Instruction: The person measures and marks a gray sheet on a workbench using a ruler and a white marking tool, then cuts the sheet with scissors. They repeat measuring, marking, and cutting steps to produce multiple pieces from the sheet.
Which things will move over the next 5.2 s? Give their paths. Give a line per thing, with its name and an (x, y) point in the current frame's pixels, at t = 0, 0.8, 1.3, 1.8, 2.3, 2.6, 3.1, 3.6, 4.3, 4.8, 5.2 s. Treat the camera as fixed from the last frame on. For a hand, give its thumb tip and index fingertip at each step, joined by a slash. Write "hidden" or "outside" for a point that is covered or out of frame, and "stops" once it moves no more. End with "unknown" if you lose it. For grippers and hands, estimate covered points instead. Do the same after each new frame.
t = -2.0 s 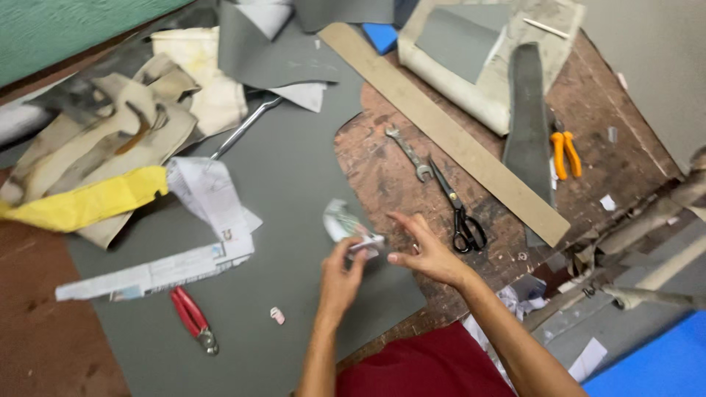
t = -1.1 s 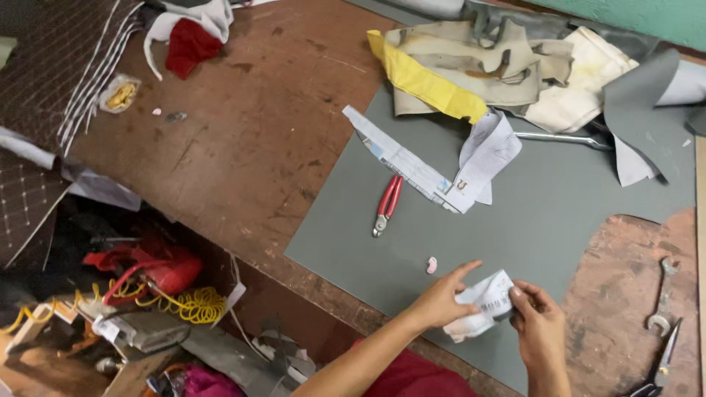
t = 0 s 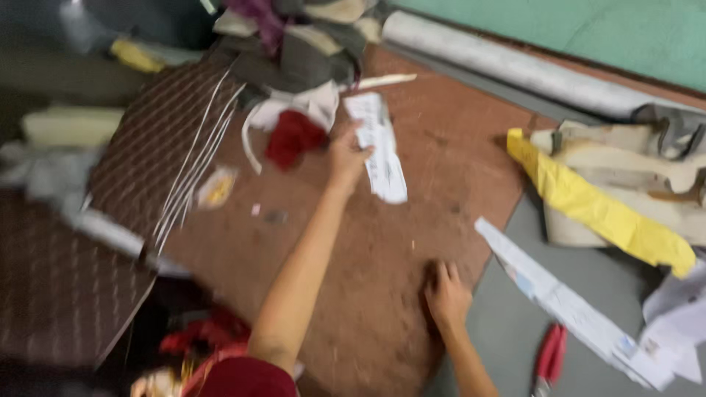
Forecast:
long newspaper strip pattern: (563, 303) (563, 303) (563, 303) (563, 303) (563, 303) (563, 303) (563, 303) (552, 294) (591, 375) outside outside
red-handled pliers: (549, 358) (549, 358) (549, 358) (549, 358) (547, 348) (540, 350) (415, 306) (411, 315) stops
left hand: (378, 145)/(367, 110) (392, 127)/(385, 103) (421, 290)/(427, 277) (486, 325)/(492, 303) (506, 331)/(514, 302) (497, 344)/(501, 306) (410, 317)/(394, 282) (432, 331)/(435, 307) (573, 349)/(551, 298) outside outside
right hand: (431, 272)/(437, 262) (425, 293)/(435, 283) (455, 309)/(463, 302) outside outside outside outside (578, 334)/(603, 314) outside outside outside

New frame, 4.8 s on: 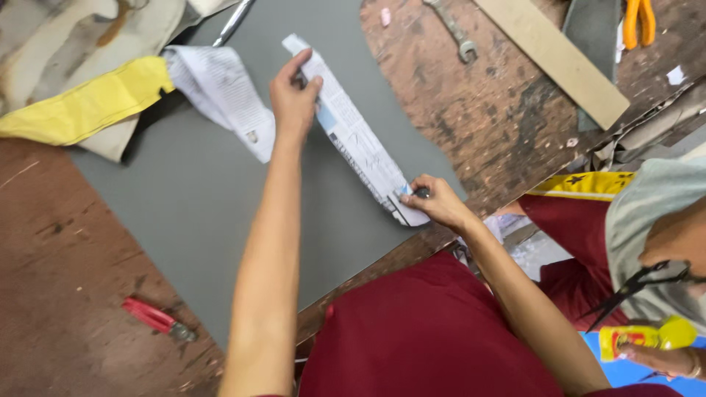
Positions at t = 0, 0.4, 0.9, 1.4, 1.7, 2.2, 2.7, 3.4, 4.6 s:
long newspaper strip pattern: (355, 138) (378, 123) (376, 127) (376, 127) (378, 135) (379, 135) (380, 135) (380, 136) (383, 146)
left hand: (323, 78)/(311, 46) (350, 78)/(333, 41) (353, 79)/(332, 40) (355, 88)/(335, 43) (357, 102)/(333, 54) unknown
right hand: (396, 197)/(403, 192) (427, 188)/(435, 176) (424, 199)/(432, 188) (423, 203)/(431, 194) (426, 204)/(436, 196) (454, 194)/(459, 190) (434, 170)/(436, 163) (426, 201)/(431, 182) (433, 204)/(442, 207)

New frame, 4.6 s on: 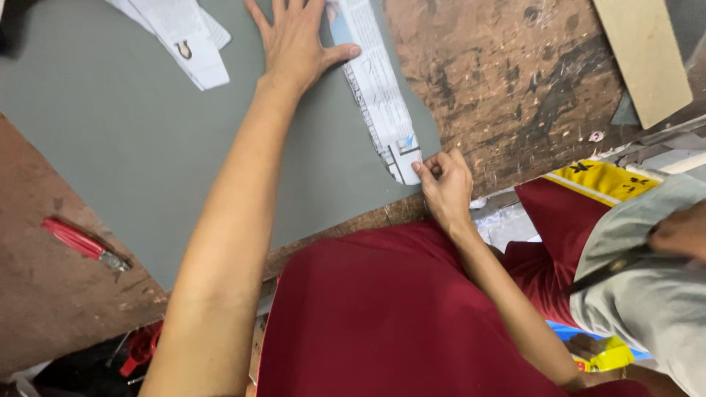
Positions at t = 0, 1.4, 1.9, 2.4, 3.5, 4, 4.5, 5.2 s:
long newspaper strip pattern: (373, 79) (372, 76) (370, 65) (370, 70) (376, 60) stops
red-handled pliers: (85, 244) (85, 244) (85, 244) (85, 244) (89, 194) outside (355, 2) outside
open-ended steel wrench: hidden hidden (393, 109) (391, 123) (399, 121) stops

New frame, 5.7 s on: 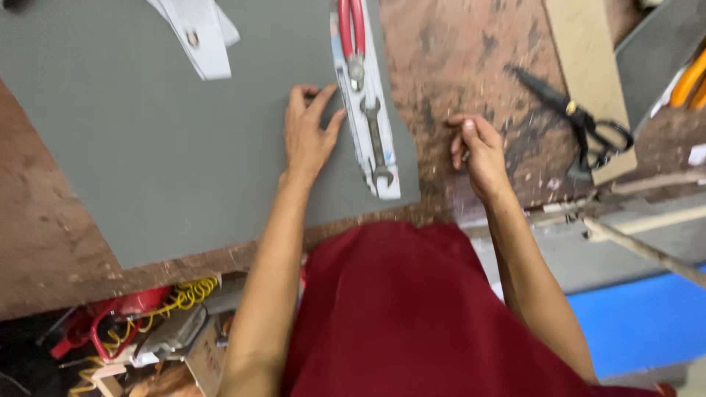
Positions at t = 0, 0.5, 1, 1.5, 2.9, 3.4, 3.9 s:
black tailor's scissors: (577, 115) (577, 115) (577, 115) (577, 115) (692, 16) (675, 5) (675, 5)
long tan ruler board: (587, 72) (587, 72) (587, 72) (587, 72) (587, 72) outside outside
left hand: (343, 114)/(332, 87) (375, 176)/(370, 143) (368, 171)/(362, 141) (342, 122)/(335, 96) (346, 170)/(344, 146) unknown
right hand: (463, 120)/(447, 120) (403, 189)/(412, 165) (459, 144)/(467, 138) (483, 87)/(474, 70) outside (516, 77)/(562, 39) (534, 81)/(532, 61)

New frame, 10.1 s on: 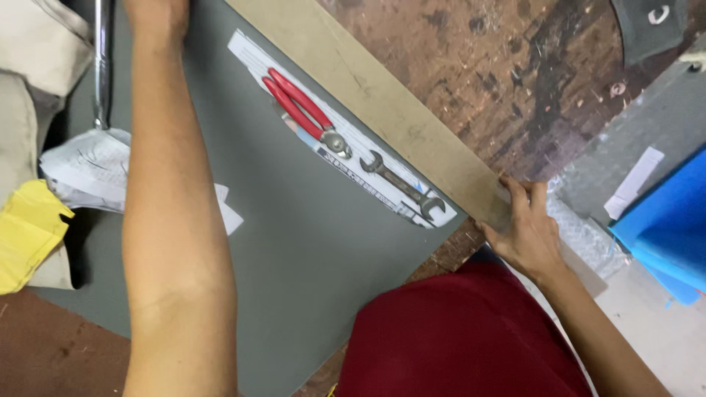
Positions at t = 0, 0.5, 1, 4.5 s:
long tan ruler board: (386, 105) (359, 82) (348, 73) hidden
right hand: (480, 228)/(506, 177) (384, 132)/(364, 91) (370, 135)/(351, 99) (255, 8)/outside

